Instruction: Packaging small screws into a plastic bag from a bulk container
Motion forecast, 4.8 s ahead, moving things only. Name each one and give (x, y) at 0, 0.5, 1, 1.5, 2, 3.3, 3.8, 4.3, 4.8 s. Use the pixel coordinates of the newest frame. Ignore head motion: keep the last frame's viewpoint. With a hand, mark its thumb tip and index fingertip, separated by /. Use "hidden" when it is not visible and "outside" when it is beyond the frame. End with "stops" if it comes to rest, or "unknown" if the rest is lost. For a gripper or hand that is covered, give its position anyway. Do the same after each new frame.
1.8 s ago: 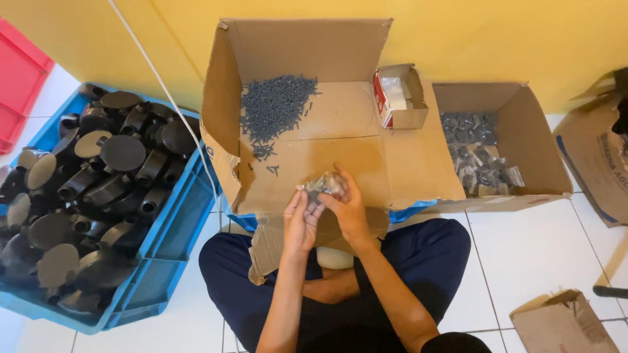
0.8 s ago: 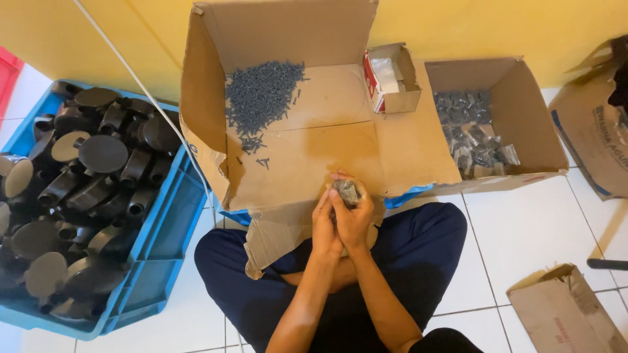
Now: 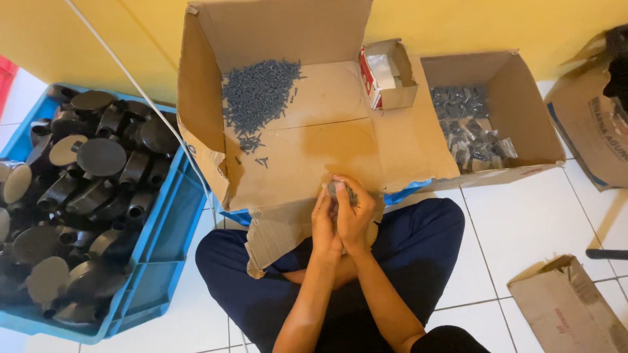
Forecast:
clear plastic bag filled with screws: (339, 193) (335, 192) (335, 189) (345, 188) (348, 186) (337, 196) (329, 200) (324, 202) (299, 193)
left hand: (325, 192)/(328, 183) (326, 192)/(328, 185) (324, 197)/(322, 191) (326, 196)/(324, 191) (330, 195)/(327, 191) (331, 198)/(335, 188) (320, 199)/(332, 197) (317, 199)/(327, 200) (293, 205)/(292, 189)
right hand: (340, 182)/(335, 178) (346, 184)/(340, 175) (338, 178)/(333, 173) (343, 203)/(342, 179) (349, 197)/(347, 176) (347, 191)/(337, 184) (347, 205)/(336, 201) (342, 206)/(334, 201) (362, 145)/(356, 141)

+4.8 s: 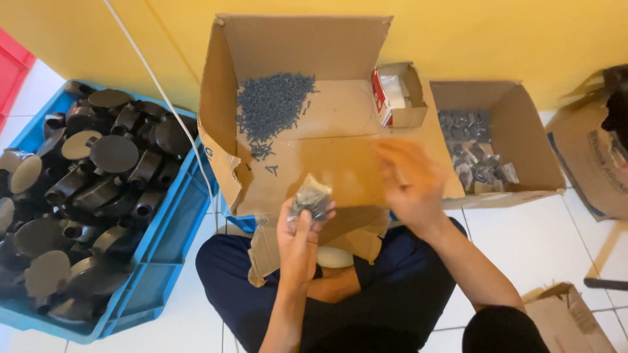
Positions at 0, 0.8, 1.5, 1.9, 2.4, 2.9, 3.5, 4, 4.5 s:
clear plastic bag filled with screws: (311, 200) (317, 197) (331, 208) (326, 219) (316, 222) (312, 215) (303, 216) (295, 218) (311, 220)
left hand: (305, 211)/(304, 196) (314, 217)/(304, 199) (323, 224)/(314, 208) (320, 230)/(314, 217) (315, 228)/(310, 219) (301, 229)/(293, 224) (296, 233)/(287, 226) (290, 232)/(280, 228) (305, 235)/(295, 231)
right hand: (380, 157)/(375, 152) (336, 199)/(337, 202) (360, 199)/(361, 182) (347, 208)/(342, 207) (334, 213)/(338, 207) (340, 210)/(335, 206) (344, 191)/(339, 190) (357, 152)/(351, 161) (322, 176)/(315, 158)

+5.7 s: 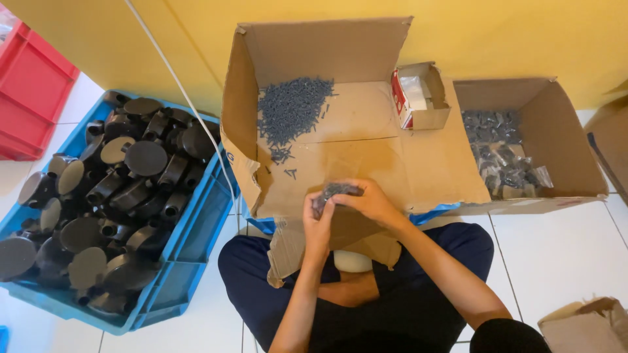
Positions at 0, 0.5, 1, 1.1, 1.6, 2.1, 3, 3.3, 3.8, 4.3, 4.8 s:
clear plastic bag filled with screws: (334, 193) (331, 174) (337, 173) (338, 172) (340, 173) (343, 178) (339, 182) (337, 180) (337, 181) (335, 186) (340, 180)
left hand: (332, 198)/(326, 194) (341, 175)/(338, 163) (336, 163)/(335, 155) (335, 164)/(336, 156) (335, 174)/(340, 161) (334, 190)/(340, 167) (336, 183)/(338, 181) (338, 181)/(338, 174) (327, 171)/(330, 171) (332, 192)/(323, 184) (331, 181)/(327, 166)
right hand: (329, 199)/(328, 184) (337, 171)/(336, 168) (338, 169)/(336, 158) (339, 165)/(337, 160) (349, 169)/(343, 165) (346, 188)/(342, 172) (341, 184)/(336, 179) (343, 176)/(342, 171) (335, 188)/(337, 173) (334, 183)/(347, 194) (340, 194)/(336, 159)

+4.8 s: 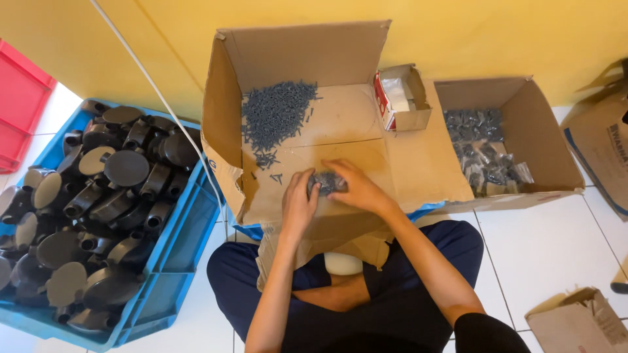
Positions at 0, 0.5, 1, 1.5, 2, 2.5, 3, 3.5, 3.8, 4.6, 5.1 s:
clear plastic bag filled with screws: (327, 183) (325, 180) (333, 174) (359, 161) (407, 143) (432, 143) (426, 119) (405, 129) (409, 130) (409, 131) (413, 127)
left hand: (318, 185)/(314, 170) (318, 191)/(319, 168) (323, 185)/(329, 168) (349, 181)/(357, 166) (394, 163)/(406, 149) (427, 152)/(434, 145) (418, 122)/(426, 118) (395, 129)/(394, 127) (398, 126)/(395, 127) (398, 130)/(395, 131) (401, 130)/(395, 129)
right hand: (327, 197)/(322, 162) (330, 193)/(325, 174) (338, 187)/(334, 177) (370, 170)/(364, 167) (419, 153)/(414, 144) (438, 154)/(437, 146) (428, 130)/(427, 123) (399, 134)/(399, 130) (404, 136)/(404, 132) (405, 141)/(408, 140) (411, 137)/(412, 135)

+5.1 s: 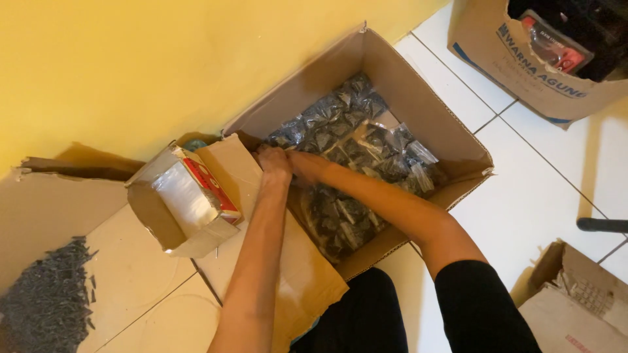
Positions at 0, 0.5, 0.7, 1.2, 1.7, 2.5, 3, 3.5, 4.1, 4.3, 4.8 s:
empty clear plastic bag: hidden hidden hidden hidden hidden hidden hidden hidden (135, 246) (118, 259) (107, 260)
left hand: (280, 156)/(275, 156) (276, 157)/(273, 152) (275, 155)/(274, 152) (272, 154)/(272, 151) (274, 165)/(271, 148) (295, 156)/(288, 157) (182, 191)/(194, 182) (128, 251)/(144, 241) (109, 255)/(131, 252) (82, 264)/(103, 263) (75, 255)/(70, 225)
right hand: (283, 181)/(286, 172) (285, 160)/(286, 162) (285, 162)/(288, 166) (292, 170)/(285, 170) (292, 177)/(289, 174) (291, 175)/(293, 167) (187, 210)/(186, 190) (171, 222)/(175, 225) (143, 245)/(150, 243) (125, 246)/(135, 246) (115, 265)/(113, 273)

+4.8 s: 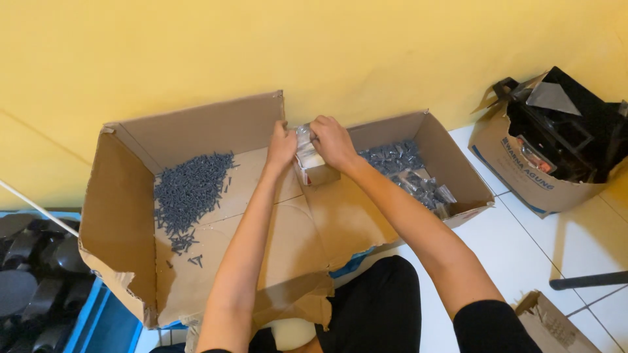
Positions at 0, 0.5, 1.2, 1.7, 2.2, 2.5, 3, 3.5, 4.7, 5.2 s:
empty clear plastic bag: (304, 139) (308, 140) (246, 230) (240, 238) (249, 230) (247, 229) (247, 232) (246, 229) (247, 227) (249, 220)
left hand: (292, 130)/(286, 121) (303, 131)/(305, 125) (252, 246)/(254, 241) (245, 257)/(245, 254) (254, 254)/(254, 246) (251, 252)/(255, 244) (259, 257)/(255, 245) (254, 253)/(253, 243) (249, 256)/(251, 242) (247, 237)/(248, 226)
right hand: (314, 139)/(317, 139) (315, 146)/(312, 139) (258, 242)/(252, 239) (250, 256)/(249, 255) (260, 252)/(262, 251) (260, 246)/(260, 246) (262, 247)/(261, 242) (265, 249)/(262, 240) (255, 251)/(262, 254) (256, 232)/(261, 235)

